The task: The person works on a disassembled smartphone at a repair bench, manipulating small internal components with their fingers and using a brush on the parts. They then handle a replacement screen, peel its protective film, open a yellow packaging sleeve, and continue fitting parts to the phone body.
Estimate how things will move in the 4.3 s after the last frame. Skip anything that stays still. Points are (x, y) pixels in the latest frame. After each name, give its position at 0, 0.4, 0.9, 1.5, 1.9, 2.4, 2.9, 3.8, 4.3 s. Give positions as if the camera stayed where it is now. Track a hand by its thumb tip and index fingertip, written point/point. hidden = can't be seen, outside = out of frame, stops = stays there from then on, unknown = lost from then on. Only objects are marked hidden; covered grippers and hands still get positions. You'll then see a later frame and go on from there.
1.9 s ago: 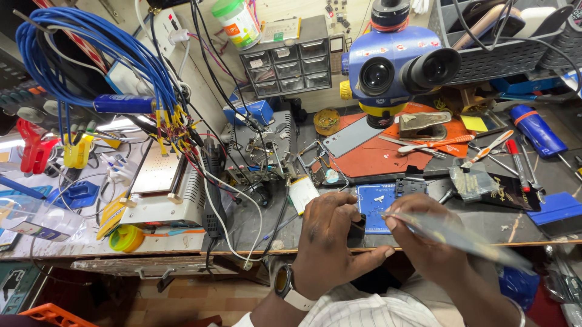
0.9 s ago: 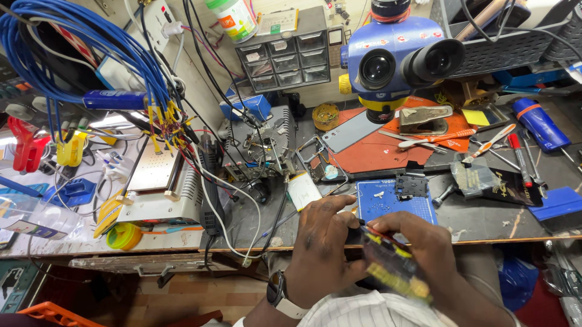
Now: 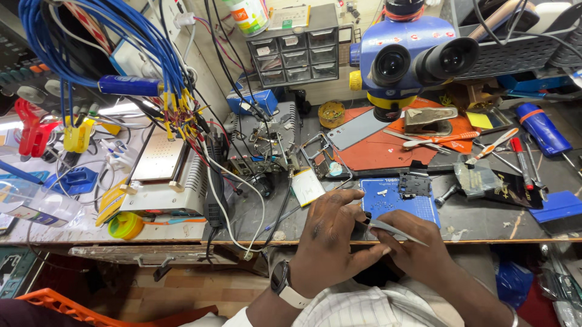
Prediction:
pale blue plastic card with black printed back: (396, 232) (395, 232) (393, 225) (387, 192) (430, 195) (440, 195) (434, 196) (417, 230) (411, 218)
opened smartphone body: (361, 233) (351, 227) (356, 214) (376, 209) (391, 203) (400, 204) (402, 212) (369, 202) (371, 205)
cracked black phone screen: (361, 233) (351, 227) (356, 214) (376, 209) (391, 203) (400, 204) (402, 212) (369, 202) (371, 205)
left hand: (385, 251)/(360, 216) (380, 229)/(336, 196) (376, 227)/(342, 172) (394, 225)/(367, 173) (384, 227)/(373, 176) (370, 224)/(381, 180) (371, 222)/(392, 186) (333, 169)/(343, 158) (335, 174)/(342, 171)
right hand: (378, 231)/(376, 224) (382, 233)/(380, 221) (392, 232)/(384, 214) (398, 208)/(409, 202) (417, 192)/(418, 183) (433, 187)/(431, 182) (430, 192)/(426, 184) (416, 210)/(408, 207) (416, 208)/(408, 202)

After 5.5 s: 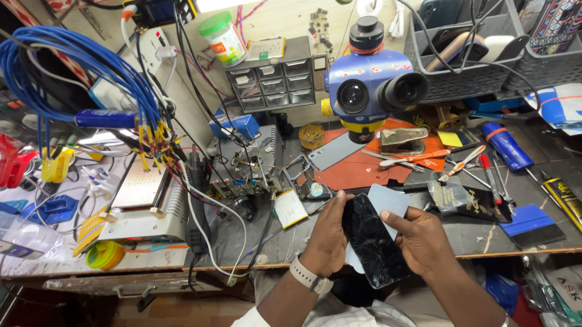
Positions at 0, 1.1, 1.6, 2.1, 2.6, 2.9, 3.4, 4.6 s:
pale blue plastic card with black printed back: (386, 209) (389, 225) (393, 251) (400, 245) (431, 193) (412, 179) stops
opened smartphone body: (374, 240) (355, 209) (355, 212) (341, 220) (341, 221) (350, 225) (339, 209) (361, 208)
cracked black phone screen: (374, 240) (354, 208) (354, 210) (341, 196) (341, 196) (348, 201) (383, 182) (403, 233)
left hand: (339, 194)/(354, 198) (333, 206)/(320, 180) (333, 222)/(319, 183) (312, 199)/(312, 175) (309, 195)/(316, 175) (324, 201)/(319, 174) (340, 209)/(317, 167) (368, 212)/(368, 194)
right hand: (386, 217)/(384, 215) (375, 241)/(388, 208) (393, 216)/(377, 218) (396, 212)/(387, 222) (434, 167)/(424, 176) (374, 218)/(376, 172) (398, 210)/(391, 182) (446, 211)/(391, 222)

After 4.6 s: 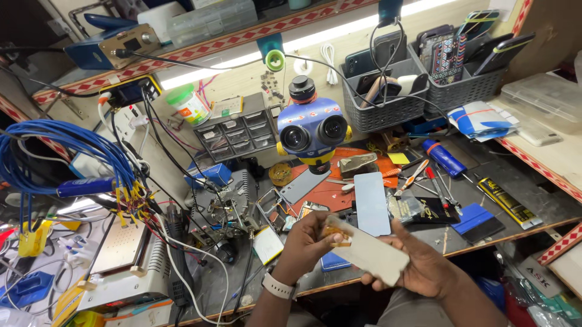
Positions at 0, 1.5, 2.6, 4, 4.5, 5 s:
opened smartphone body: (335, 236) (309, 232) (307, 238) (309, 233) stops
cracked black phone screen: (371, 253) (417, 58) hidden hidden hidden hidden
yellow packaging sleeve: (62, 304) (62, 304) (62, 304) (57, 310) outside (324, 308)
left hand: (338, 238)/(336, 222) (328, 268)/(319, 261) (301, 269)/(285, 260) (38, 311)/outside outside (298, 294)/(315, 289)
right hand: (401, 225)/(360, 244) (422, 60)/(437, 46) (425, 126)/(430, 112) unknown

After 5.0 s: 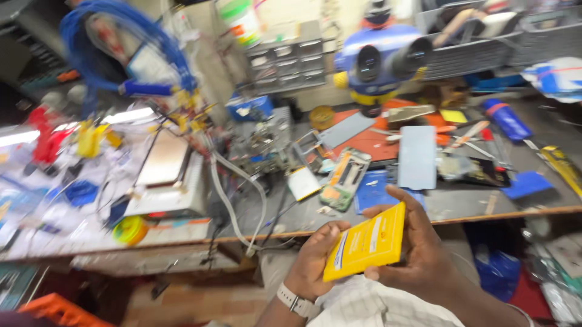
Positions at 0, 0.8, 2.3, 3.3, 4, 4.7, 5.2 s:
opened smartphone body: (345, 180) (345, 180) (336, 204) (333, 213) (335, 205) (361, 213) (363, 218)
yellow packaging sleeve: (366, 242) (473, 118) (458, 132) stops
replacement screen with printed film and yellow back: hidden (358, 204) (400, 167) (365, 189) (377, 183) (364, 209) (366, 213)
left hand: (332, 231)/(348, 229) (332, 192)/(324, 172) (297, 195)/(320, 203) (300, 189)/(321, 201) (302, 183)/(326, 193) (321, 185)/(345, 203) (322, 190)/(344, 213)
right hand: (370, 276)/(389, 188) (479, 180)/(471, 172) (416, 207)/(417, 154) (388, 218)/(379, 157) (398, 213)/(391, 146) (388, 234)/(363, 204) (389, 239)/(362, 209)

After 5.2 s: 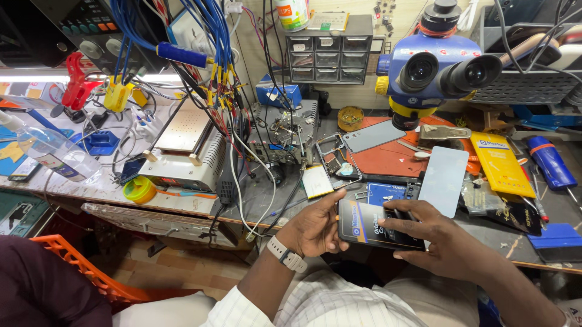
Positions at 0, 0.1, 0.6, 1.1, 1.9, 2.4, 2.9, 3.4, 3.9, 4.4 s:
opened smartphone body: (375, 229) (379, 232) (381, 211) (372, 228) (377, 244) (378, 250) (380, 251) (380, 250) (382, 255) (381, 254)
replacement screen with printed film and yellow back: (380, 225) (382, 223) (392, 210) (375, 228) hidden hidden hidden hidden hidden hidden
left hand: (339, 192)/(356, 220) (344, 200)/(358, 218) (322, 179)/(342, 211) (365, 218)/(374, 211) (377, 235)/(387, 215) (381, 243)/(393, 222) (379, 244)/(393, 223) (379, 239)/(388, 222) (383, 253)/(393, 227) (383, 254)/(393, 226)
right hand: (398, 257)/(376, 220) (399, 255)/(378, 218) (396, 233)/(385, 214) (393, 249)/(371, 236) (383, 233)/(384, 222) (387, 238)/(390, 229) (385, 236)/(386, 225) (384, 236)/(384, 221) (386, 240)/(389, 233) (390, 241)/(392, 234)

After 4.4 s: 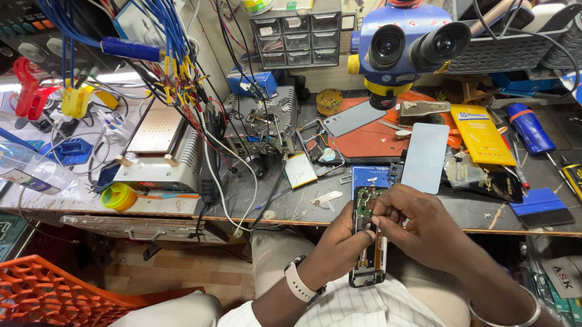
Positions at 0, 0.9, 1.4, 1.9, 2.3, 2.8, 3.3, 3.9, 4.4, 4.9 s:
opened smartphone body: (368, 236) (371, 235) (371, 234) (367, 233) (366, 236) (349, 223) (313, 225) (272, 228) (289, 216) (320, 209)
white phone battery with yellow edges: (299, 170) (299, 170) (299, 170) (299, 170) (299, 170) (299, 170) (299, 170) (298, 167) (313, 169) (320, 217)
left hand: (370, 236)/(378, 207) (368, 234)/(376, 201) (369, 233)/(375, 204) (366, 233)/(373, 199) (366, 233)/(373, 202) (347, 224)/(344, 196) (303, 213)/(308, 203) (260, 221)/(260, 209) (283, 220)/(278, 201) (311, 220)/(309, 194)
right hand: (375, 222)/(377, 216) (372, 218)/(372, 205) (374, 220)/(369, 205) (379, 225)/(364, 207) (377, 225)/(365, 209) (393, 237)/(395, 220) (402, 181)/(422, 164) (302, 192)/(312, 179) (343, 184)/(342, 172) (350, 223)/(347, 215)

